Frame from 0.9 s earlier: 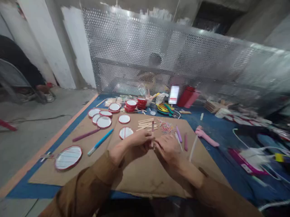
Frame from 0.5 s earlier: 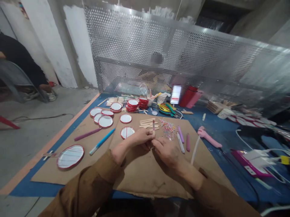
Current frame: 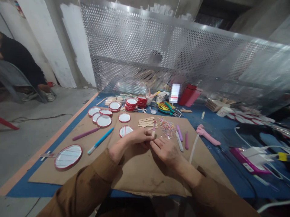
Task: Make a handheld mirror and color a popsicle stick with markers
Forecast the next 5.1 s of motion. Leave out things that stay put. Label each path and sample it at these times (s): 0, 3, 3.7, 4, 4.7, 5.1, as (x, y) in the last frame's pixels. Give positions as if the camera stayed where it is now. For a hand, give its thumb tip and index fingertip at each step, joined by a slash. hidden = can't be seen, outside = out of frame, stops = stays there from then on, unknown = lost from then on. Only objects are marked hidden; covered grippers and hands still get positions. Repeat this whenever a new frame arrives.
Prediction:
popsicle stick with pink tip: (154, 130) (148, 141) stops
pink hot glue gun: (205, 134) (180, 155) (166, 151) stops
left hand: (157, 141)/(151, 143) (150, 165)/(152, 159) (150, 164)/(152, 158) (150, 164)/(152, 158) (149, 164)/(152, 159) (150, 167)/(151, 160)
right hand: (153, 145)/(151, 144) (175, 153)/(172, 158) (162, 152)/(163, 160) stops

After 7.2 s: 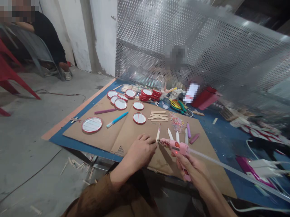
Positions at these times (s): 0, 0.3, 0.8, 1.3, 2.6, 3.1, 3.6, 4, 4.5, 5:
pink hot glue gun: (179, 151) (179, 151) (179, 140) (179, 142) (180, 151) (179, 148) (179, 142) (178, 139) (179, 146) (185, 148)
right hand: (175, 151)/(175, 160) (176, 152)/(174, 161) (175, 140)/(172, 146) (174, 142)/(170, 147) (176, 153)/(175, 164) (176, 149)/(174, 158) (175, 143)/(173, 152) (175, 141)/(172, 147) (175, 146)/(172, 154) (183, 150)/(175, 152)

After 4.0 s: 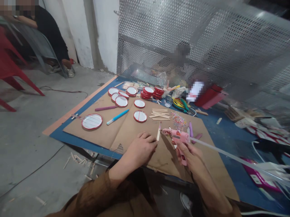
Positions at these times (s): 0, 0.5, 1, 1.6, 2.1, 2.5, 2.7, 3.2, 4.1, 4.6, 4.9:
pink hot glue gun: (179, 139) (180, 145) (187, 148) (232, 137) (213, 134) (213, 135) (213, 135) (214, 135) (217, 137) stops
left hand: (156, 150)/(157, 146) (156, 149)/(158, 146) (156, 149)/(158, 146) (153, 142)/(154, 142) (151, 140)/(151, 144) (151, 137)/(151, 141) (151, 138)/(151, 142) (152, 139)/(152, 142) (154, 140)/(147, 145) stops
right hand: (176, 140)/(173, 146) (177, 146)/(173, 154) (185, 150)/(176, 151) (223, 135)/(223, 136) (212, 128)/(214, 132) (213, 146)/(215, 145) (212, 146)/(214, 146) (194, 116)/(190, 117) (163, 122)/(163, 126) (156, 119)/(156, 118) (137, 123)/(140, 110)

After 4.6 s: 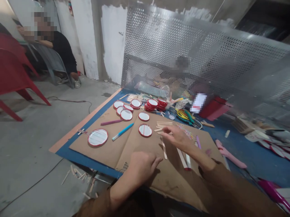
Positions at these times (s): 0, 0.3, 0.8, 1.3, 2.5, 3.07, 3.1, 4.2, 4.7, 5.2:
popsicle stick with pink tip: (164, 149) (164, 149) (164, 149) (164, 149) (164, 149) (164, 149) (164, 149) (162, 139) (163, 137) (155, 145)
round mirror with red center line: (145, 130) (144, 130) (172, 143) (167, 154) (165, 154) (165, 155) (165, 155) (163, 151) (164, 147) (154, 159)
left hand: (160, 158)/(154, 163) (160, 159)/(154, 163) (156, 157)/(157, 154) (166, 165)/(161, 146) (160, 159)/(160, 152) (158, 159)/(158, 152) (158, 159)/(158, 151) (149, 144)/(151, 140) (151, 144)/(149, 142) (149, 148)/(151, 149)
right hand: (162, 133)/(162, 132) (142, 137)/(144, 124) (170, 150)/(174, 129) (168, 162)/(168, 138) (166, 159)/(167, 136) (165, 159)/(165, 137) (165, 159)/(165, 138) (163, 160)/(163, 139) (163, 155)/(166, 135) (154, 167)/(155, 143)

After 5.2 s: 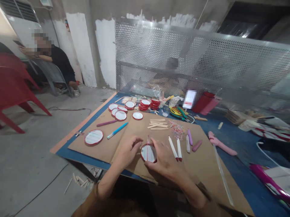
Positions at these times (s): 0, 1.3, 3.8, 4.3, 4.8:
stack of red-rimmed mirrors: (145, 105) (145, 104) (165, 108) (163, 108) (162, 107)
left hand: (141, 142)/(143, 143) (138, 139)/(134, 154) unknown
right hand: (147, 160)/(148, 138) (146, 108)/(149, 101) (170, 111)/(174, 112) (164, 115)/(168, 115) (164, 114)/(167, 115)

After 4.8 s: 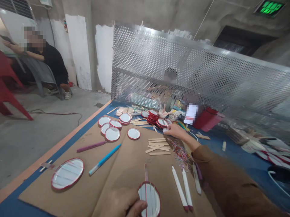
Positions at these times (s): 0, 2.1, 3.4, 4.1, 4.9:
long wooden stick with green marking: hidden hidden (153, 95) outside outside
right hand: (163, 130)/(167, 131) (139, 112)/(141, 109) (159, 85)/(157, 84) outside outside

